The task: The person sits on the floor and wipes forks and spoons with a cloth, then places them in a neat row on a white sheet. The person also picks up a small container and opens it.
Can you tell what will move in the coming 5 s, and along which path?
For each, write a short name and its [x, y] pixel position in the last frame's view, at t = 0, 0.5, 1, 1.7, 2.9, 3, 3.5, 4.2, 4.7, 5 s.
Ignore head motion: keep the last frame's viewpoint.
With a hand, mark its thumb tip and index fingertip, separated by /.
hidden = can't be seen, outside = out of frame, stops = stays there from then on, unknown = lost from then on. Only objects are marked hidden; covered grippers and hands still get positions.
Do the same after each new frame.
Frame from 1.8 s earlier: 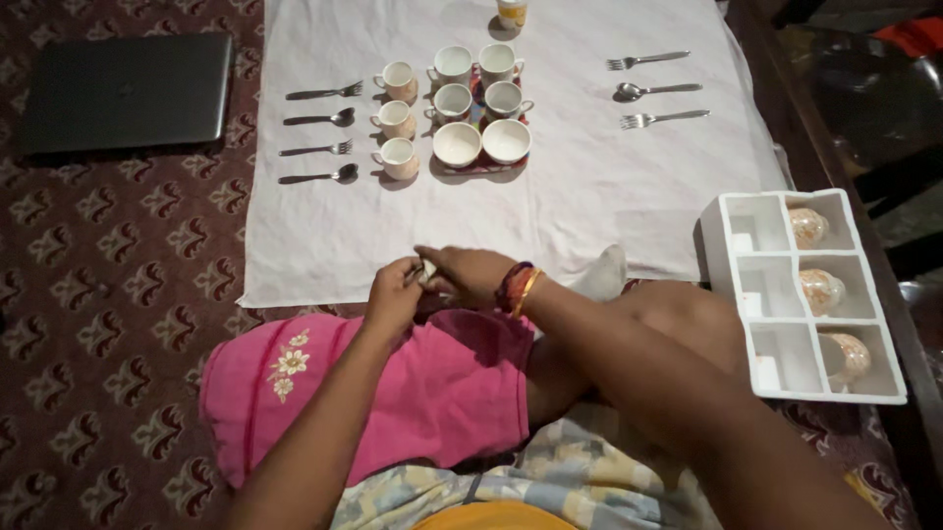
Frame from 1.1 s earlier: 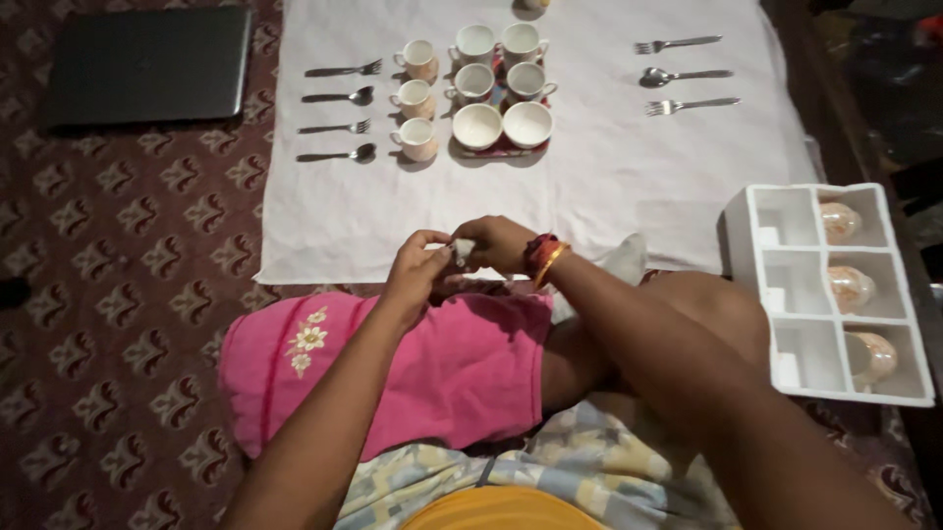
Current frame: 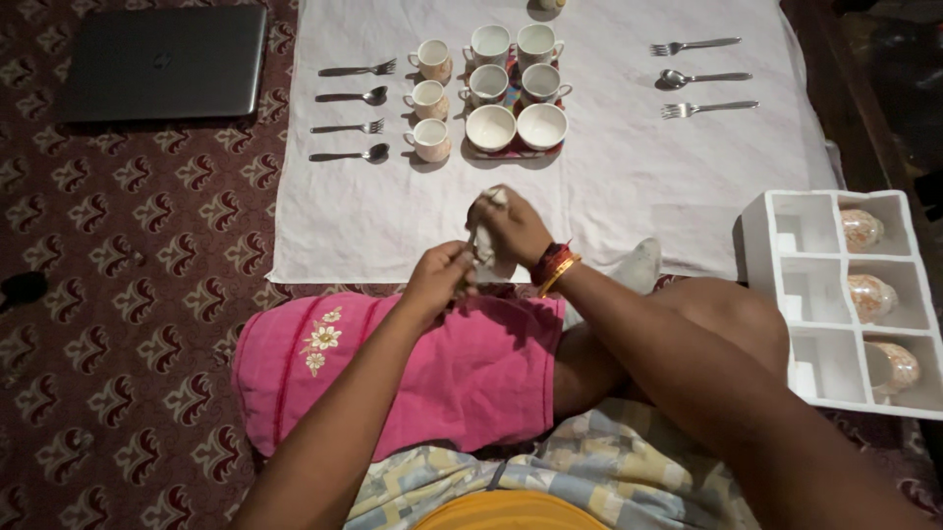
small patterned wiping cloth: [488, 228] [496, 216] [504, 228] [495, 254] [479, 268] [479, 269] [496, 214] [481, 244] [484, 238] [481, 246]
right hand: [484, 203]/[480, 205] [492, 217]/[487, 192] [498, 246]/[498, 221] [499, 261]/[492, 244] [490, 268]/[488, 265] [497, 264]/[488, 264] [499, 208]/[491, 212] [481, 222]/[473, 225] stops

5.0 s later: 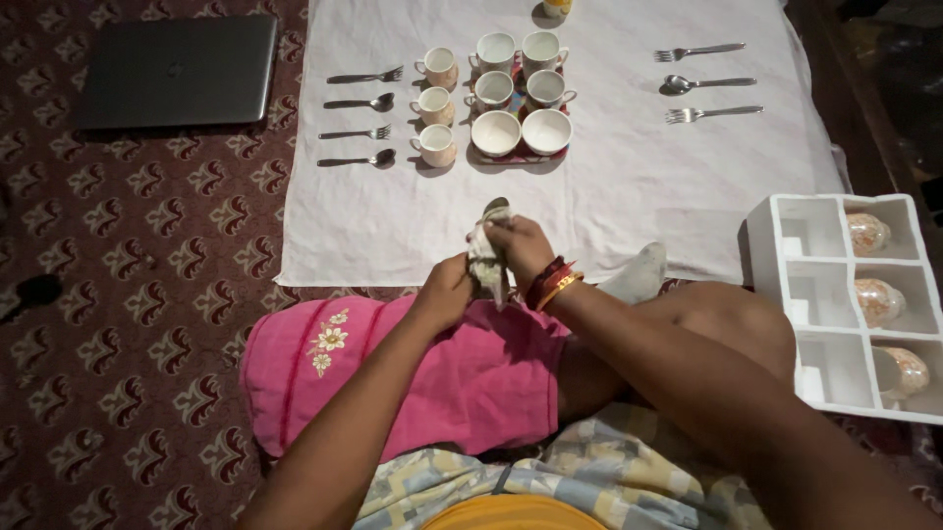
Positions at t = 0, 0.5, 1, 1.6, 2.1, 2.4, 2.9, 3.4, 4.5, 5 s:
metal spoon: [483, 244] [480, 252] [478, 249] [472, 250] [466, 239] [470, 239] [472, 247] [461, 246] [451, 255] [454, 255]
small patterned wiping cloth: [486, 253] [493, 231] [482, 249] [478, 251] [511, 201] [477, 248] [481, 247] [467, 239] [499, 255] [464, 255]
left hand: [471, 273]/[486, 265] [483, 263]/[482, 284] [474, 272]/[487, 270] [470, 278]/[485, 279] [467, 248]/[476, 267] [469, 270]/[480, 262] [474, 276]/[478, 270] [454, 243]/[458, 237] [410, 233]/[418, 236] [437, 244]/[437, 239]
right hand: [488, 226]/[479, 228] [492, 213]/[483, 211] [482, 216]/[470, 222] [474, 226]/[461, 236] [522, 173]/[505, 176] [473, 227]/[459, 229] [477, 218]/[468, 224] [462, 243]/[471, 251] [496, 234]/[480, 232] [462, 273]/[457, 261]

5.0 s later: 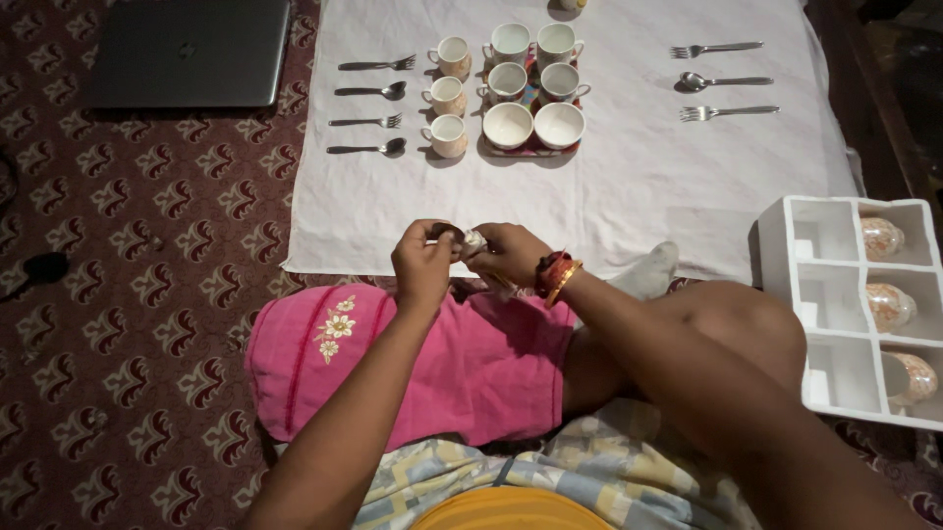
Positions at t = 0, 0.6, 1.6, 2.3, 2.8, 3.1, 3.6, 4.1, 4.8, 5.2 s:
left hand: [449, 232]/[449, 228] [418, 226]/[421, 229] [430, 226]/[431, 230] [469, 238]/[475, 240] [432, 224]/[434, 229] [465, 242]/[468, 248] [440, 232]/[444, 236] [415, 221]/[421, 225] [422, 222]/[425, 228] [450, 231]/[454, 235]
right hand: [473, 262]/[468, 251] [490, 258]/[500, 261] [488, 254]/[494, 259] [482, 253]/[494, 259] [484, 269]/[498, 272] [479, 249]/[491, 256] [481, 259]/[498, 271] [478, 261]/[471, 264] [476, 265]/[470, 263] [481, 256]/[478, 242]

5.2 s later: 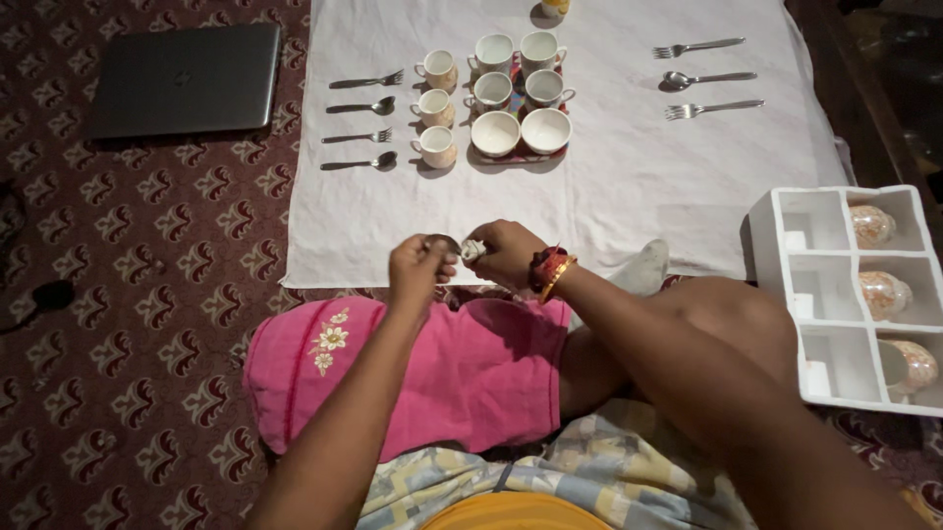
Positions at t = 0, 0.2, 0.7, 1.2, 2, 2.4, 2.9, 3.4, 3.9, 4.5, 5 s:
metal spoon: [463, 252] [462, 253] [442, 253] [457, 252] [444, 272] [457, 280] [410, 242] [425, 245] [420, 244] [434, 247] [438, 245]
small patterned wiping cloth: [474, 252] [469, 253] [468, 259] [463, 247] [480, 219] [475, 241] [481, 239] [471, 244] [460, 248] [471, 253] [481, 236]
left hand: [441, 241]/[446, 245] [455, 248]/[461, 252] [409, 232]/[412, 238] [440, 237]/[446, 239] [427, 234]/[427, 227] [451, 241]/[454, 238] [435, 240]/[432, 242] [458, 247]/[449, 245] [432, 241]/[436, 231] [460, 254]/[458, 237] [467, 266]/[451, 237]
right hand: [472, 264]/[469, 251] [467, 262]/[457, 221] [467, 269]/[458, 241] [467, 259]/[450, 226] [485, 229]/[469, 199] [478, 246]/[465, 237] [486, 216]/[469, 196] [491, 200]/[479, 202] [491, 232]/[483, 230] [503, 223]/[496, 211] [513, 207]/[507, 184]

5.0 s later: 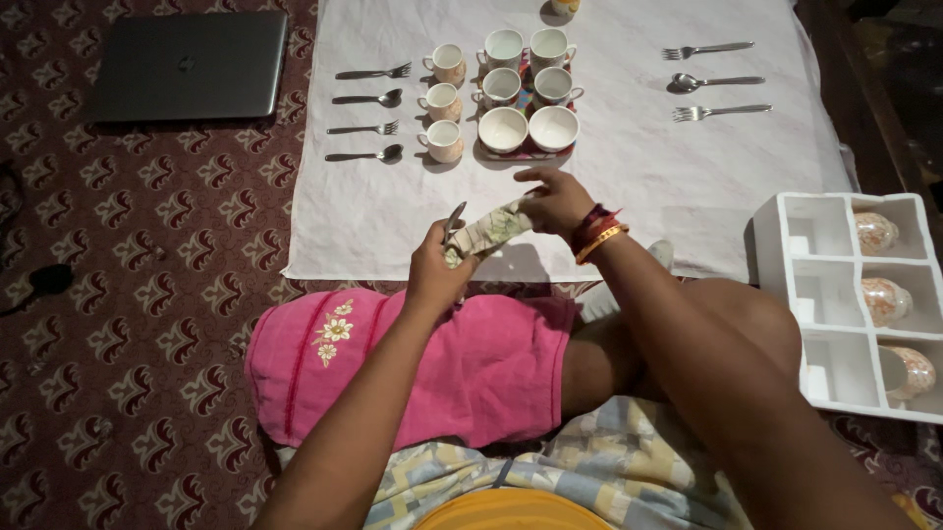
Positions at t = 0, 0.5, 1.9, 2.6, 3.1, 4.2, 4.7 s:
metal spoon: [445, 240] [445, 243] [432, 248] [419, 254] [430, 262] [441, 253] [447, 268]
small patterned wiping cloth: [488, 231] [482, 246] [483, 258] [484, 257] [487, 246] [491, 242] [506, 189]
left hand: [473, 261]/[458, 232] [465, 238]/[475, 242] [452, 240]/[455, 241] [430, 242]/[438, 236] [452, 242]/[437, 235] [462, 250]/[464, 240] [446, 251]/[467, 238]
right hand: [521, 203]/[515, 180] [516, 200]/[509, 173] [496, 232]/[498, 236] [514, 243]/[501, 249] [511, 216]/[510, 203] [512, 222]/[510, 218] [515, 196]/[514, 188]

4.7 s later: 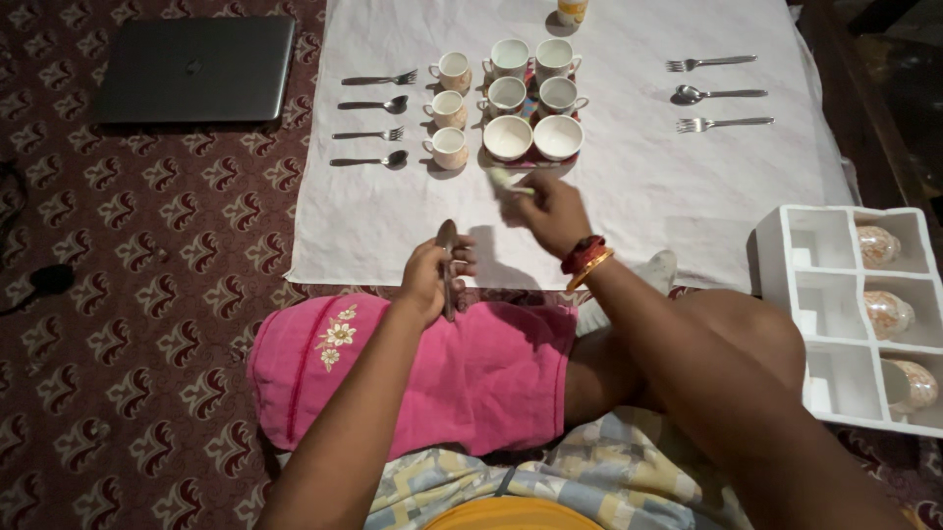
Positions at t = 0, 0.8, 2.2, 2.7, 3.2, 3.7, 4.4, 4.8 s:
metal spoon: [448, 269] [483, 249] [477, 250] [473, 258] [477, 241] [485, 247] [486, 245] [491, 227]
small patterned wiping cloth: [508, 191] [511, 239] [503, 260] [491, 269] [503, 224] [494, 209] [479, 227] [484, 241]
left hand: [447, 253]/[468, 240] [478, 258]/[477, 258] [463, 243]/[456, 251] [474, 253]/[470, 257] [465, 245]/[464, 253] [483, 255]/[482, 282] [488, 263]/[489, 290] [463, 240]/[475, 244]
right hand: [517, 199]/[516, 190] [513, 228]/[511, 214] [507, 252]/[508, 253] [494, 273]/[502, 266] [505, 209]/[512, 213] [504, 198]/[489, 206] [487, 219]/[474, 220] [492, 232]/[493, 240]

